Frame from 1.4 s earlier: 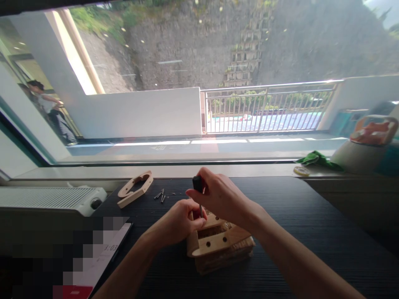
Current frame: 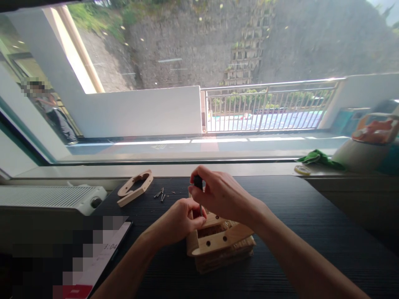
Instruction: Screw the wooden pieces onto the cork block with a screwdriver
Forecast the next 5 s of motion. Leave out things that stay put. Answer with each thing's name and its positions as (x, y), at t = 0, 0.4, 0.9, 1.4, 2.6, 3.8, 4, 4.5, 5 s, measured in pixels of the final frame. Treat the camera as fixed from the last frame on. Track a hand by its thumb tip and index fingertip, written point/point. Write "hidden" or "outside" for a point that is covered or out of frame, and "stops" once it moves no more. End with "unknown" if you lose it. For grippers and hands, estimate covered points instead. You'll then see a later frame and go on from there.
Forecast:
right hand: (192, 188)/(194, 186) (195, 182)/(197, 181) (192, 191)/(193, 186) (192, 193)/(193, 187) (191, 190)/(190, 182) (194, 190)/(191, 181) (192, 189)/(195, 182) (193, 191)/(193, 186) (198, 196)/(192, 191)

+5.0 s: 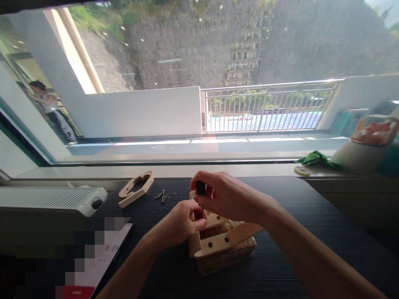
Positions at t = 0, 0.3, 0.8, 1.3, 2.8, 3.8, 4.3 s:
black-handled screwdriver: (201, 193) (201, 200) (197, 206) (200, 206) (196, 201) (198, 201) (200, 201)
right hand: (200, 197)/(194, 192) (210, 198)/(204, 204) (205, 204)/(206, 205) (206, 210)/(210, 208) (202, 199)/(196, 201) (205, 205)/(206, 203) (202, 200)/(207, 199)

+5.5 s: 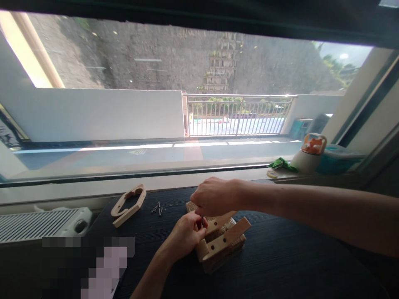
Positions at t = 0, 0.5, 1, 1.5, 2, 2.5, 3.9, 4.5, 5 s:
right hand: (200, 212)/(205, 210) (208, 213)/(209, 212) (206, 214)/(206, 214) (203, 215)/(205, 214) (205, 213)/(206, 213) (206, 214)/(204, 212) (202, 213)/(203, 213) (201, 209)/(205, 210) (203, 203)/(196, 201)

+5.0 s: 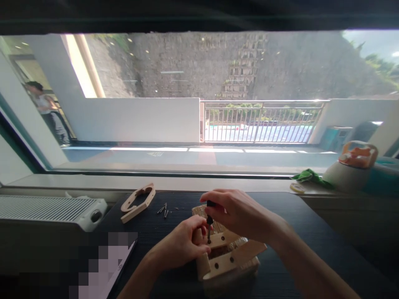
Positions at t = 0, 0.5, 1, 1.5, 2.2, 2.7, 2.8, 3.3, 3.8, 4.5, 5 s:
left hand: (209, 253)/(210, 237) (212, 247)/(211, 239) (213, 243)/(212, 242) (213, 243)/(213, 243) (214, 243)/(212, 243) (215, 243)/(209, 243) (216, 243)/(210, 244) (212, 242)/(209, 242) stops
right hand: (209, 210)/(202, 207) (215, 209)/(203, 206) (210, 211)/(202, 201) (214, 208)/(209, 201) (213, 209)/(202, 202) (214, 210)/(200, 203) (214, 209)/(200, 203) (214, 211)/(198, 203) (216, 206)/(202, 198) (206, 210)/(204, 203) (206, 208)/(206, 203)

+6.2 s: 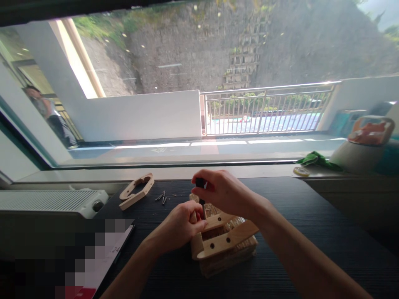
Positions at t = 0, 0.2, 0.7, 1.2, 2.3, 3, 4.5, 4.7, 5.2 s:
black-handled screwdriver: (201, 195) (201, 195) (203, 194) (202, 194) (204, 196) (202, 198) (210, 192) stops
left hand: (206, 222)/(202, 223) (207, 222)/(203, 223) (206, 222)/(203, 224) (205, 222)/(203, 224) (202, 213)/(205, 222) (187, 242)/(194, 216) (209, 209)/(208, 219) stops
right hand: (194, 192)/(192, 187) (193, 192)/(194, 184) (196, 186)/(194, 182) (195, 187)/(194, 182) (201, 193)/(193, 185) (201, 197)/(187, 186) (212, 187)/(197, 180) (208, 187)/(198, 182) (210, 180)/(199, 179)

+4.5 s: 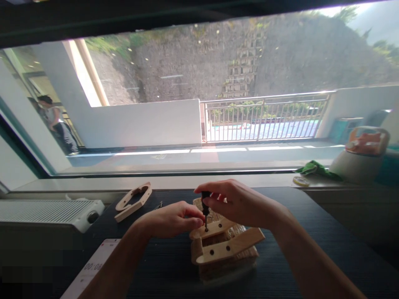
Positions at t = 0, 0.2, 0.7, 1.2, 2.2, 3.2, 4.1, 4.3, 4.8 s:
left hand: (205, 224)/(205, 233) (205, 223)/(203, 234) (205, 223)/(206, 235) (207, 218)/(203, 235) (209, 217)/(205, 235) (212, 217)/(204, 236) stops
right hand: (208, 201)/(193, 193) (204, 201)/(194, 195) (206, 193)/(195, 191) (204, 194)/(194, 191) (198, 197)/(193, 192) (202, 197)/(202, 191) (204, 195)/(194, 190) (202, 197)/(198, 191) (203, 196)/(195, 191)

